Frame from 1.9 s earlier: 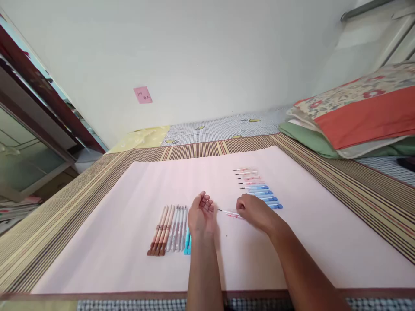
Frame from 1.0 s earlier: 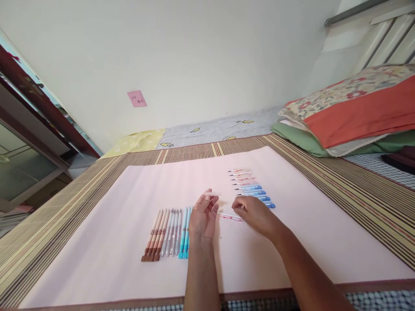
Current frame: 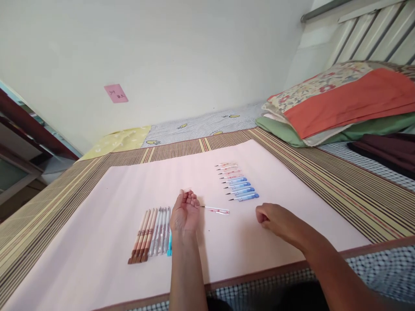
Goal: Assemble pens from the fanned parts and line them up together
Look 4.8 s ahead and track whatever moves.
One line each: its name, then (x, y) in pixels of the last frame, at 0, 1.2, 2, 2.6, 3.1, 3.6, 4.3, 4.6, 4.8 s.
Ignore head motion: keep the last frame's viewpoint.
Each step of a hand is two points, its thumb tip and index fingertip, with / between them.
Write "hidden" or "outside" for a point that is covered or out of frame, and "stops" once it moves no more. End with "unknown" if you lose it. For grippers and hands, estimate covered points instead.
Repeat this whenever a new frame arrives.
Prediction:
white pen front barrel: (186, 190) (212, 196) (187, 194) (190, 192) (194, 193) (197, 194) (189, 194) stops
thin white ink refill: (215, 208) hidden (215, 208) (217, 192) (220, 190) (219, 193) (212, 199) stops
left hand: (184, 191)/(186, 192) (221, 195)/(222, 198) (195, 191)/(193, 191) (198, 190)/(196, 190) (202, 191)/(200, 190) (207, 191)/(205, 191) (183, 188)/(184, 184) (181, 190)/(181, 186) (185, 189)/(185, 187)
right hand: (269, 224)/(266, 225) (226, 196)/(228, 196) (229, 209)/(227, 214) (230, 192)/(230, 193) (234, 191)/(233, 191) (232, 195)/(229, 194) (224, 202)/(225, 207) stops

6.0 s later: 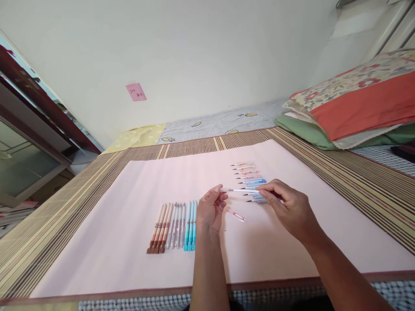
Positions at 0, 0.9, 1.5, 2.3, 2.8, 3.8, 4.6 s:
white pen front barrel: (219, 190) (224, 188) (210, 183) (219, 186) stops
pink patterned pen rear barrel: (237, 216) (237, 216) (234, 215) (255, 187) (261, 188) (246, 195) (241, 195)
thin white ink refill: (243, 191) (239, 189) (219, 177) (230, 185) (232, 187) hidden hidden
left hand: (220, 187)/(221, 186) (227, 188)/(225, 185) (207, 187)/(206, 182) (213, 185)/(211, 187) (212, 184)/(209, 187) (222, 188)/(222, 182) (223, 192)/(219, 173)
right hand: (263, 191)/(259, 194) (254, 189)/(247, 185) (234, 211)/(233, 214) (248, 188)/(248, 185) (252, 188)/(250, 186) (242, 193)/(242, 196) (241, 194)/(241, 198)

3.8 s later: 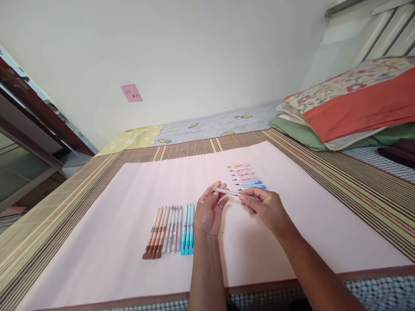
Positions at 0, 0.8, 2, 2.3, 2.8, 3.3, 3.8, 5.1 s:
white pen front barrel: (220, 190) (219, 190) (222, 192) (221, 192) (224, 194) (222, 194) (219, 191) (209, 189)
pink patterned pen rear barrel: (243, 197) (238, 197) (237, 200) (240, 202) (241, 209) (236, 201) (234, 203) (218, 213)
left hand: (220, 190)/(219, 184) (220, 195)/(216, 176) (218, 188)/(220, 184) (217, 186)/(217, 187) (219, 189)/(222, 184) (217, 186)/(216, 188) (221, 187)/(223, 186) (209, 188)/(210, 183)
right hand: (239, 196)/(239, 198) (238, 196)/(238, 200) (239, 196)/(233, 208) (234, 201)/(233, 202) (238, 200)/(231, 214) (234, 200)/(232, 204) (230, 201)/(235, 214) (223, 227)/(217, 204)

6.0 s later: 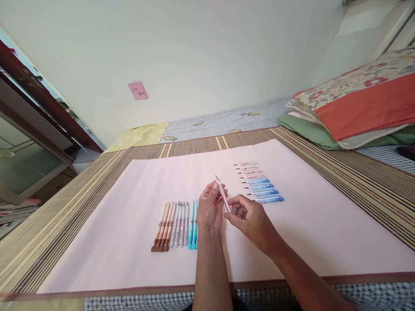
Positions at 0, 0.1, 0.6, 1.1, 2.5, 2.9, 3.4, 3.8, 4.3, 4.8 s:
white pen front barrel: (220, 186) (219, 188) (217, 188) (217, 187) (220, 208) (219, 209) (222, 208) (218, 211) stops
pink patterned pen rear barrel: (226, 204) (226, 206) (224, 206) (227, 206) (226, 224) (226, 225) (227, 222) (222, 223) (220, 228) (220, 229)
left hand: (218, 183)/(218, 183) (219, 184)/(218, 184) (217, 185)/(217, 181) (216, 183)/(218, 182) (185, 192)/(186, 189) (187, 192)/(188, 189) (188, 192)/(189, 188) stops
right hand: (226, 213)/(228, 210) (228, 214)/(228, 209) (225, 215)/(229, 214) (229, 214)/(235, 214) (227, 228)/(225, 223) (228, 228)/(225, 220) (234, 227)/(237, 230) (228, 227)/(231, 232) (224, 226)/(228, 234) (229, 233)/(234, 239)

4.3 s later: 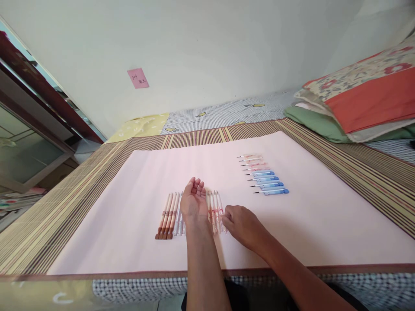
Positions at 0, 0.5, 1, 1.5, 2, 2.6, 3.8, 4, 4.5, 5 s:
blue pen barrel: (278, 192) (278, 192) (278, 192) (278, 192) (278, 192) (279, 190) (281, 194) (273, 195) (255, 186) (277, 197)
left hand: (193, 182)/(194, 178) (194, 183)/(194, 179) (198, 177)/(198, 176) (251, 178)/(243, 196) (343, 250)/(296, 237) (339, 242)/(309, 245) (276, 195)/(268, 196) (270, 194)/(264, 194) (243, 188)/(244, 186) (264, 191)/(266, 195)
right hand: (226, 217)/(231, 224) (232, 222)/(237, 228) (236, 222)/(240, 226) (281, 175)/(279, 176) (301, 176)/(295, 173) (285, 189)/(279, 188) (283, 200)/(282, 200) (280, 200)/(278, 201) (286, 186)/(282, 188) (281, 188)/(279, 191)

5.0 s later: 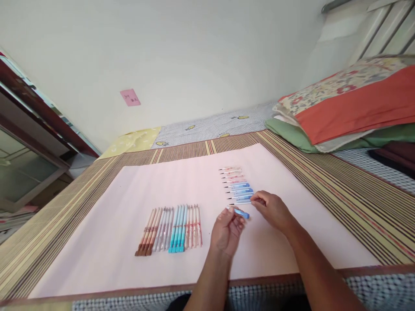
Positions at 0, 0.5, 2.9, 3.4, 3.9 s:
blue pen barrel: (240, 213) (256, 239) (242, 245) (229, 226) (219, 212)
left hand: (233, 206)/(237, 210) (251, 225)/(263, 231) (254, 238)/(265, 244) unknown
right hand: (253, 201)/(253, 204) (250, 200)/(248, 201) (210, 221)/(212, 219) unknown

